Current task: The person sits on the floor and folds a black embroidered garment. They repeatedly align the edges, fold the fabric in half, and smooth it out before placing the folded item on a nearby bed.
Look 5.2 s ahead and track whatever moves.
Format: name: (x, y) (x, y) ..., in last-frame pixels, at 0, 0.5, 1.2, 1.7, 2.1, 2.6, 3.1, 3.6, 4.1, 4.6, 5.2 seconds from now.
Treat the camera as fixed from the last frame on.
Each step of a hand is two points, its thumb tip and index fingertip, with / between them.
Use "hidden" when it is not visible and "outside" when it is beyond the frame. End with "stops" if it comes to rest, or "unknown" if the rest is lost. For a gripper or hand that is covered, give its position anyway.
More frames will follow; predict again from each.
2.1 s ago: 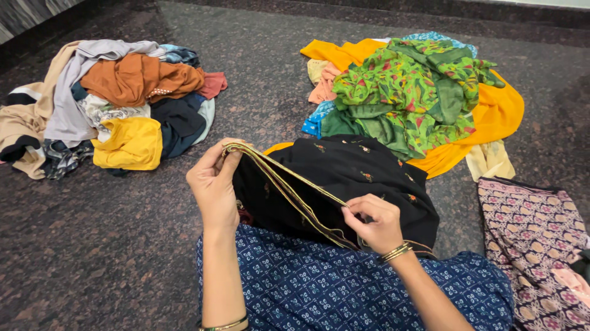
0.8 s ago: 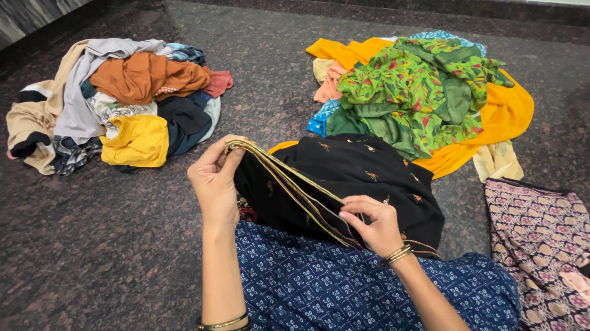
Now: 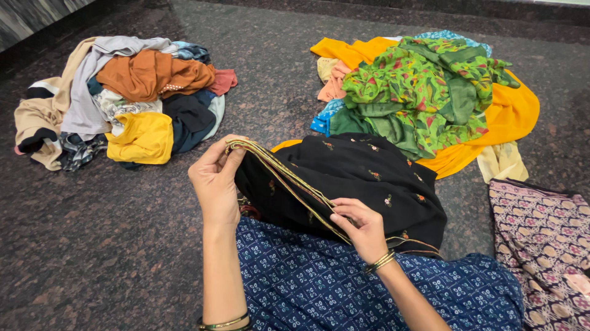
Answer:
black embroidered garment: (343, 188) (343, 188) (341, 188) (340, 190) (342, 188) (335, 189) (330, 192) (330, 192) (331, 191) (328, 190) (323, 189)
left hand: (242, 147)/(239, 136) (242, 148)/(241, 138) (242, 146)/(241, 135) (240, 148)/(237, 137) (238, 160)/(237, 151) (227, 163)/(227, 154) (215, 171)/(213, 162) (212, 173)/(211, 164) (221, 173)/(220, 164) (222, 167)/(221, 157) (205, 166)/(201, 154)
right hand: (334, 218)/(331, 211) (346, 207)/(346, 205) (325, 225)/(324, 222) (320, 223)/(318, 212) (312, 223)/(326, 203) (307, 219)/(316, 206) (338, 210)/(339, 204) (318, 221)/(317, 215) (285, 231)/(293, 219) (285, 224)/(293, 214) (306, 224)/(307, 223)

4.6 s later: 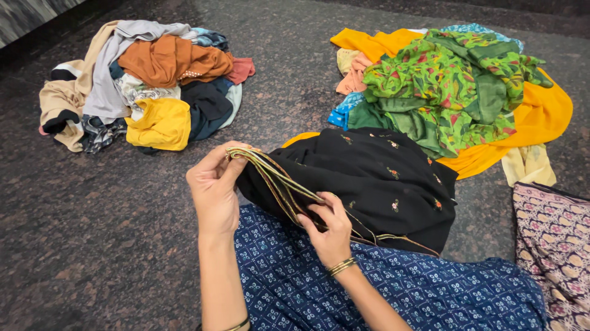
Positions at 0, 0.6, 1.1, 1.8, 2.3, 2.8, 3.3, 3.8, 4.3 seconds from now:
left hand: (246, 155)/(246, 145) (229, 153)/(226, 141) (236, 155)/(233, 143) (237, 148)/(232, 135) (237, 141)/(230, 126) (234, 142)/(228, 128) (237, 134)/(230, 121) (240, 138)/(233, 123) (242, 135)/(235, 120)
right hand: (303, 216)/(311, 207) (323, 219)/(324, 217) (298, 216)/(304, 209) (350, 199)/(361, 201) (307, 223)/(314, 214) (330, 211)/(331, 207) (316, 224)/(319, 218) (331, 211)/(335, 212) (313, 218)/(320, 211)

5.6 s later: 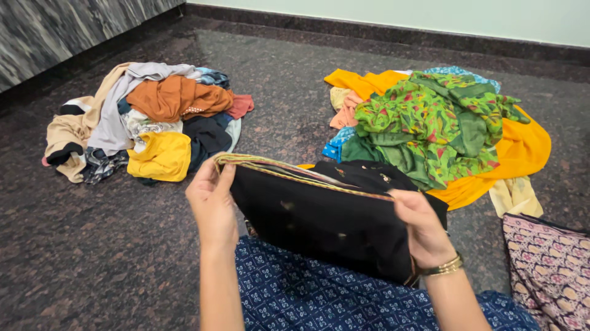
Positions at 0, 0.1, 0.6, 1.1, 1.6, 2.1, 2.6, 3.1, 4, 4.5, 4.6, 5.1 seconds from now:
black embroidered garment: (332, 219) (332, 221) (348, 226) (354, 183) (358, 4) (405, 24) (391, 190) (378, 201) (384, 202) (389, 205) stops
left hand: (228, 164)/(227, 153) (230, 157)/(231, 149) (367, 213)/(360, 210) (329, 132)/(322, 117) outside outside (339, 140)/(340, 129) (345, 247)/(350, 236) (365, 256)/(371, 247) (366, 254)/(372, 245) stops
right hand: (384, 200)/(372, 195) (368, 200)/(358, 198) (366, 213)/(362, 205) (454, 170)/(445, 153) outside outside outside outside/(535, 311) outside (491, 299)/(495, 288) (496, 302)/(499, 294) (476, 317)/(484, 308)

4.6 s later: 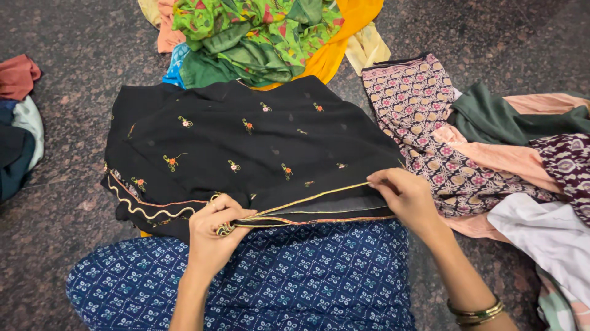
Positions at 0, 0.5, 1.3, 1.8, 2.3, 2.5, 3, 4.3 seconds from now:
right hand: (374, 187)/(374, 179) (365, 209)/(367, 199) (371, 217)/(372, 202) (376, 207)/(374, 198) (367, 220)/(370, 209) (372, 209)/(371, 203) (376, 181)/(383, 180) (367, 183)/(371, 178)

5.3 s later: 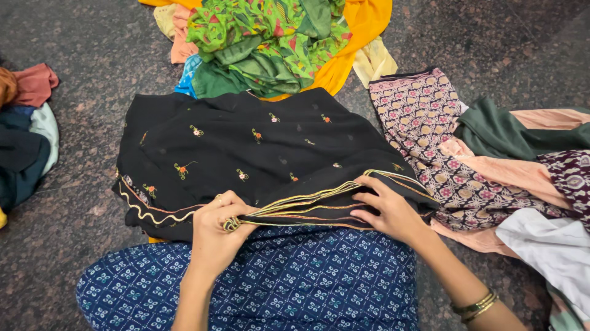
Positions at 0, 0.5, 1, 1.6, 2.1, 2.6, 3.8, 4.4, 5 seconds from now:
left hand: (258, 221)/(258, 207) (255, 216)/(254, 205) (251, 215)/(251, 203) (250, 209)/(249, 198) (252, 209)/(251, 200) (251, 209)/(249, 199) (252, 205)/(250, 196) (250, 203)/(246, 196) (234, 206)/(232, 196)
right hand: (354, 215)/(356, 199) (364, 201)/(363, 194) (382, 187)/(383, 187) (397, 200)/(385, 193) (372, 214)/(375, 206) (376, 210)/(379, 204) (379, 205)/(382, 202) (355, 220)/(363, 205) (375, 198)/(380, 193)

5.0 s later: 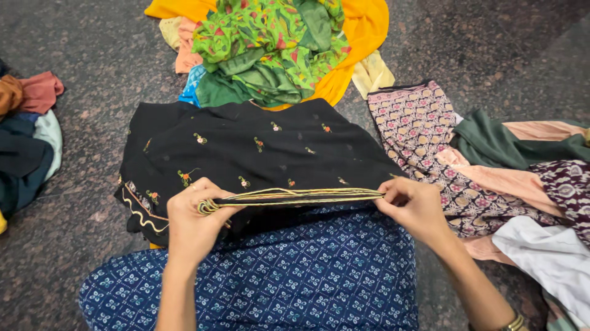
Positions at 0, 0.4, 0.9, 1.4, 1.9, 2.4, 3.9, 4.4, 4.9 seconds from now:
black embroidered garment: (264, 168) (247, 186) (231, 185) (255, 181) (262, 178) (265, 183) (268, 185) (273, 185) (267, 185)
left hand: (239, 205)/(238, 195) (154, 197)/(148, 180) (287, 214)/(283, 207) (343, 218)/(336, 213) (351, 217)/(346, 213) (349, 212)/(341, 209) (355, 214)/(347, 209) stops
right hand: (376, 199)/(380, 194) (332, 209)/(328, 208) (301, 222)/(301, 210) (420, 210)/(417, 188) (418, 230)/(425, 203) (423, 196)/(417, 193) (382, 214)/(390, 203) (425, 205)/(427, 197) (426, 215)/(429, 208)

